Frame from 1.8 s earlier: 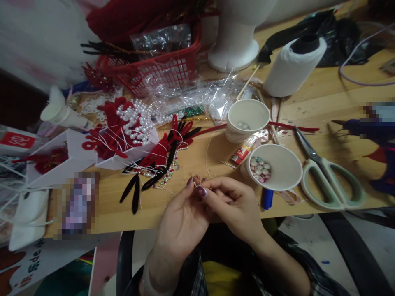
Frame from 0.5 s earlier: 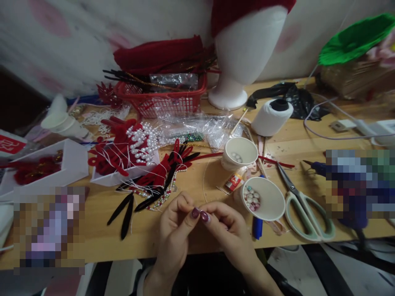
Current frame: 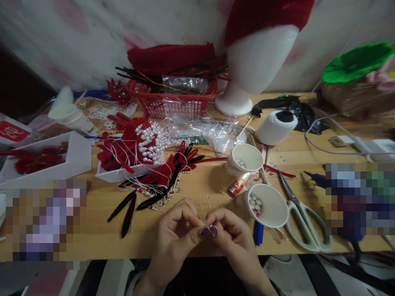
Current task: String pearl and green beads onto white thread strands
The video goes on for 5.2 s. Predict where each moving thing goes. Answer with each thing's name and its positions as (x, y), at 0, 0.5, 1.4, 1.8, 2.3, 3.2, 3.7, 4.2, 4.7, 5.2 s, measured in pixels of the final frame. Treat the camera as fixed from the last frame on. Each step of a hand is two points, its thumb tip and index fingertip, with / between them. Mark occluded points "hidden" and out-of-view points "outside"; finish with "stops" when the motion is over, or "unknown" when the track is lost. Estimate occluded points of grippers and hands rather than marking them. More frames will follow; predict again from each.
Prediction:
white thread strand: (207, 220) (208, 249) hidden hidden hidden hidden hidden hidden hidden hidden
left hand: (209, 225)/(200, 237) (217, 261)/(202, 253) unknown
right hand: (206, 225)/(201, 230) (209, 242)/(210, 237) unknown

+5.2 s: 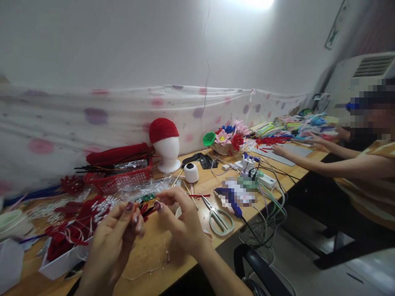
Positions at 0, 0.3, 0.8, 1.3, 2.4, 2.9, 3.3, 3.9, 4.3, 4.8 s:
white thread strand: (147, 206) (149, 220) (143, 221) (141, 221) (141, 229) (129, 231) (119, 236) (129, 219) (139, 215) (143, 218)
left hand: (141, 204)/(137, 211) (149, 219)/(146, 235) (147, 219)/(143, 236) (144, 219)/(142, 238) (148, 227)/(146, 249) (114, 238)/(112, 254) (99, 239)/(100, 250) (121, 210)/(131, 221) (136, 211)/(144, 226) (140, 219)/(148, 226)
right hand: (155, 207)/(154, 202) (150, 217)/(142, 213) (145, 215)/(144, 223) (141, 218)/(138, 222) (142, 222)/(138, 228) (149, 210)/(148, 219) (143, 212)/(145, 221) (134, 218)/(134, 215) (140, 215)/(141, 213) (141, 212)/(142, 215)

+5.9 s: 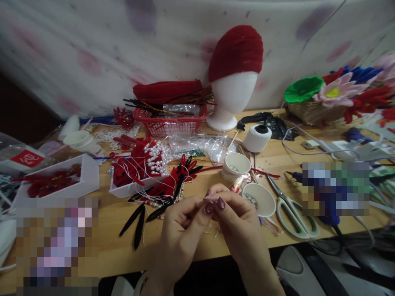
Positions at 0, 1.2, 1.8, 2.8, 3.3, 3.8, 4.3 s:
white thread strand: (213, 201) (182, 226) (201, 208) (193, 207) (187, 209) stops
blue hot glue gun: (321, 189) (321, 189) (321, 189) (274, 248) (227, 225) (228, 224) (225, 222)
left hand: (213, 201)/(217, 221) (153, 206)/(155, 190) (188, 208)/(189, 216) (182, 216)/(187, 214) (178, 214)/(182, 215) stops
right hand: (216, 201)/(210, 206) (202, 192)/(202, 205) (343, 239)/(319, 245) (263, 261)/(266, 238) (225, 229)/(222, 223) (228, 228)/(225, 221) (224, 226)/(222, 220)

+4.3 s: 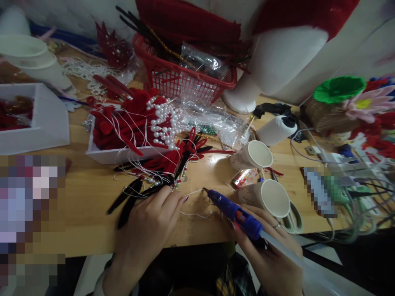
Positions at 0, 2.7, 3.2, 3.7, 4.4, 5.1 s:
white thread strand: (191, 193) (194, 195) (192, 187) (219, 199) (227, 204) (222, 203)
blue hot glue gun: (238, 215) (320, 191) stops
left hand: (182, 197)/(182, 198) (185, 196)/(186, 200) (185, 183)/(188, 186) (212, 202)/(216, 202) (201, 214)/(210, 214) (197, 209)/(208, 214)

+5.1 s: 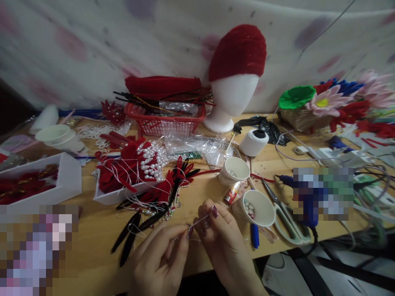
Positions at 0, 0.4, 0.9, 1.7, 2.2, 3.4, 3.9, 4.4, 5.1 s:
white thread strand: (199, 221) (197, 232) (174, 242) (193, 218) (197, 227) (202, 233) (216, 235) (253, 245) (218, 229)
left hand: (181, 231)/(190, 234) (180, 239)/(189, 246) (149, 226)/(150, 231) (179, 225)/(185, 223) (181, 230)/(188, 230) (185, 231)/(190, 233) unknown
right hand: (212, 209)/(208, 217) (214, 213)/(212, 222) (228, 211)/(228, 223) (200, 208)/(182, 210) (204, 211)/(205, 210) (211, 228)/(216, 228) (235, 235)/(230, 241) (386, 267)/(301, 257) (211, 227)/(204, 214)

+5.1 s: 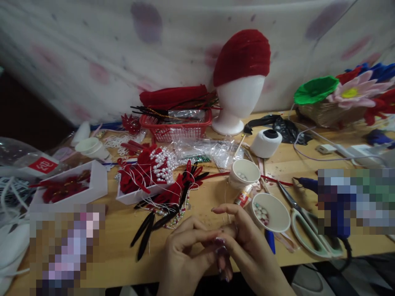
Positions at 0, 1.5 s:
white thread strand: (223, 230) (201, 231)
left hand: (222, 246)/(225, 240) (196, 224)/(200, 237)
right hand: (215, 227)/(211, 215) (206, 235)/(202, 239)

